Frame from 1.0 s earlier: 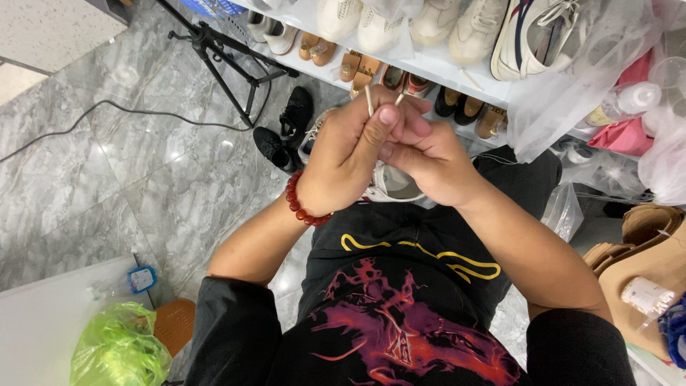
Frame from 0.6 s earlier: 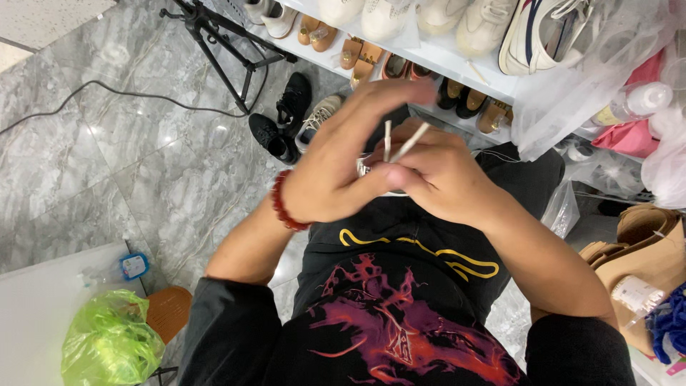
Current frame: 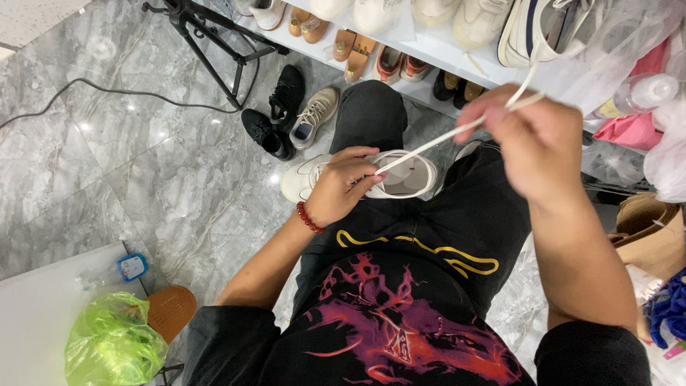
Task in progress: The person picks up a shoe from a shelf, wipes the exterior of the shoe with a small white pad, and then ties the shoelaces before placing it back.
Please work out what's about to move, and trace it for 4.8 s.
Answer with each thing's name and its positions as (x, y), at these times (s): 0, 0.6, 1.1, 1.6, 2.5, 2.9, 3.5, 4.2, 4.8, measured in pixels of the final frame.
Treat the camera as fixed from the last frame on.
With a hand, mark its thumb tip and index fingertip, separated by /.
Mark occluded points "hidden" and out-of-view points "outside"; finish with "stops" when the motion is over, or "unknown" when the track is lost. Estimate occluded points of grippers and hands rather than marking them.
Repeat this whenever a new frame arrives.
left hand: (380, 180)/(378, 175) (373, 181)/(378, 183) (369, 178)/(382, 169) (382, 202)/(390, 180) (349, 176)/(357, 166) (349, 174)/(351, 168) (372, 193)/(375, 182) (383, 196)/(386, 178) (389, 191)/(385, 188)
right hand: (488, 108)/(472, 110) (389, 167)/(384, 159) (387, 181)/(387, 168) (353, 245)/(362, 240) (385, 170)/(378, 144) (378, 168)/(365, 147) (374, 162)/(366, 156) (411, 144)/(387, 144) (397, 171)/(390, 154)

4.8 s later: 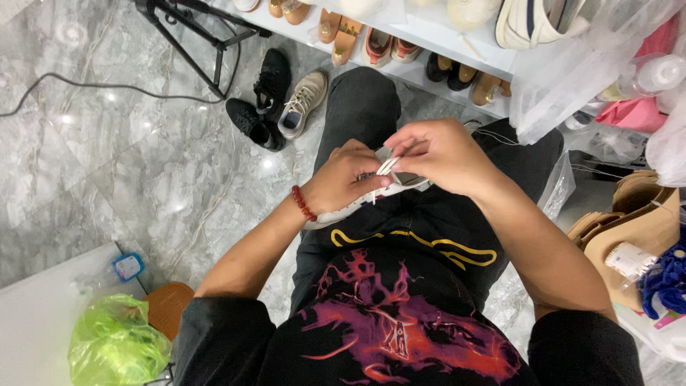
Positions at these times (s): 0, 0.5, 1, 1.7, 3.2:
white sneaker with navy and red stripes: (373, 184) (375, 182) (381, 166) (433, 199) (361, 182)
left hand: (389, 187)/(384, 183) (385, 183)/(385, 177) (322, 156)/(318, 125) (391, 194)/(467, 129) (328, 115)/(405, 147)
right hand: (397, 166)/(388, 148) (397, 155)/(394, 133) (455, 166)/(447, 151) (459, 242)/(489, 218) (468, 208)/(490, 195)

